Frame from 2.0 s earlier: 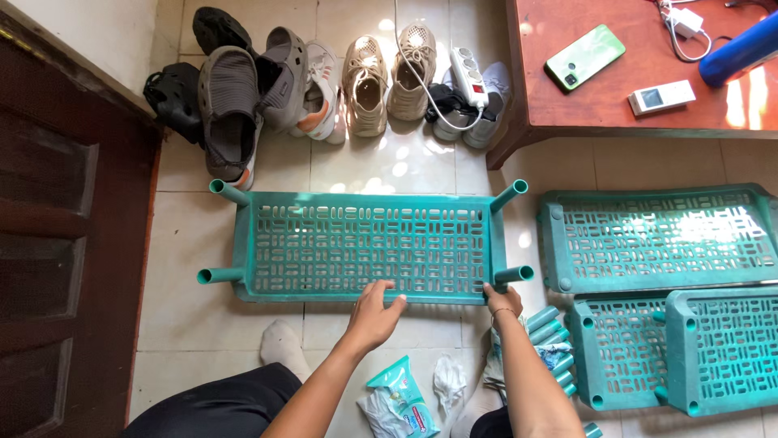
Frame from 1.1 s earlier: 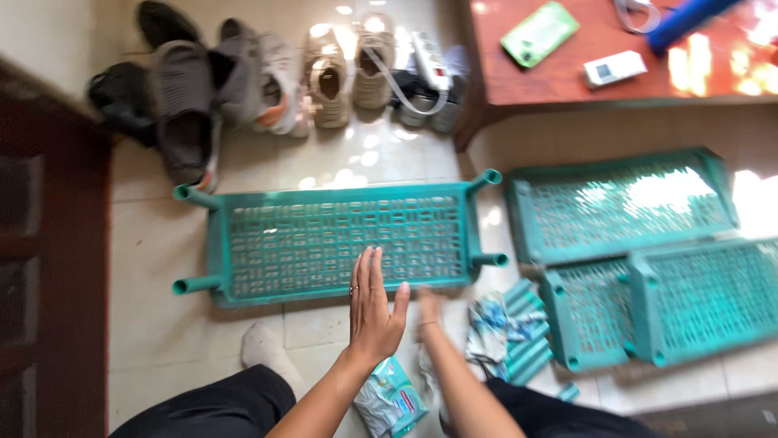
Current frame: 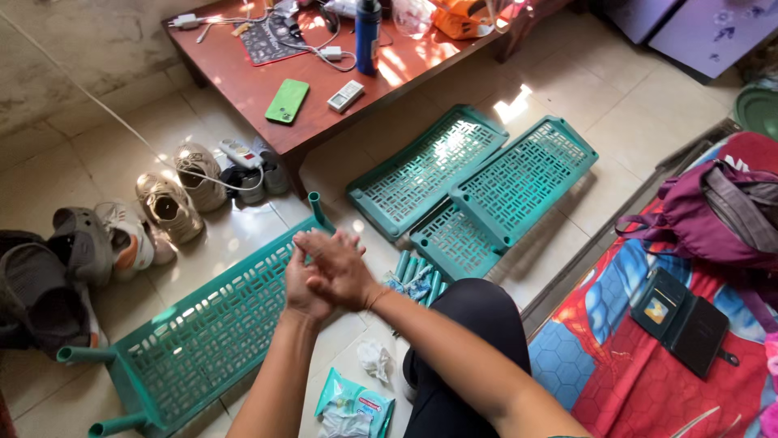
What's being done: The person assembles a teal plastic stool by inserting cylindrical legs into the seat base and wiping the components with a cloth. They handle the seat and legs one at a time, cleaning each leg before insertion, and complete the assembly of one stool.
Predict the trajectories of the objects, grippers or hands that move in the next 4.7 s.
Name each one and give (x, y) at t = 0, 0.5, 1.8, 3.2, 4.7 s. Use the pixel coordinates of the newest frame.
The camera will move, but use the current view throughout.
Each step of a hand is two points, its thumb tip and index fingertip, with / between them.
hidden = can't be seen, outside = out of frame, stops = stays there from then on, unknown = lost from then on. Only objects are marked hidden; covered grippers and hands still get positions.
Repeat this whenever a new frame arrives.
teal perforated plastic tray: (525, 179) (511, 185) (514, 187) (254, 159) (111, 318)
white and blue cloth: (411, 287) (411, 287) (411, 287) hidden (393, 286)
left hand: (296, 238)/(345, 232) (353, 205)/(396, 207) (379, 215)/(411, 224) (33, 364)/(118, 295) (2, 405)/(30, 369)
right hand: (303, 282)/(298, 237) (458, 207)/(459, 216) (507, 208)/(502, 209) (426, 220)/(406, 206) (376, 322)/(389, 316)

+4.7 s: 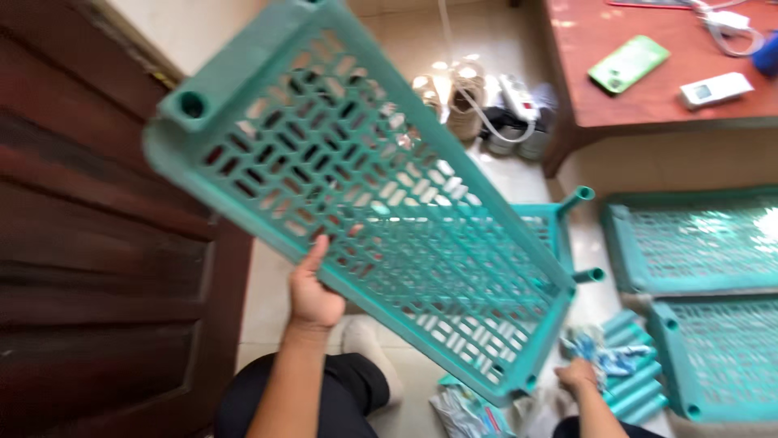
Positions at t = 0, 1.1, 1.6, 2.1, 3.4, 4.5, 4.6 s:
teal perforated plastic tray: (371, 201) (434, 261) (427, 241) (460, 265) (467, 264) (419, 246) (430, 277)
white and blue cloth: (598, 353) (399, 256) (522, 320) (358, 159) (364, 180) (516, 287) (502, 228)
left hand: (319, 238)/(341, 221) (325, 246)/(367, 234) (342, 252)/(378, 242) (368, 245)/(398, 243) (399, 261)/(413, 275) (379, 260)/(380, 283) (386, 280)/(397, 290)
right hand: (549, 368)/(563, 372) (363, 320)/(352, 279) (547, 336)/(539, 330) (379, 233)/(348, 202) (385, 249)/(366, 233) (516, 315)/(523, 301) (497, 276)/(516, 245)

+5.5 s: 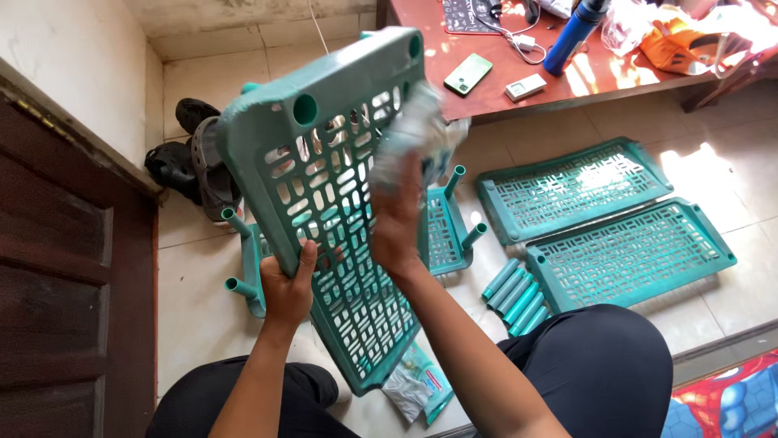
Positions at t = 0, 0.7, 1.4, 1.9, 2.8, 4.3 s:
teal perforated plastic tray: (346, 213) (289, 181) (283, 176) (249, 176) (253, 178) (303, 190)
white and blue cloth: (419, 134) (393, 225) (353, 256) (430, 257) (425, 277) (314, 137)
left hand: (312, 241)/(315, 265) (254, 229)/(258, 212) (245, 229)/(258, 213) (189, 225)/(222, 205) (192, 227)/(218, 208) (239, 235)/(270, 218)
right hand: (382, 200)/(397, 169) (363, 264)/(375, 238) (316, 323)/(327, 286) (418, 280)/(420, 262) (414, 294)/(416, 281) (336, 150)/(316, 121)

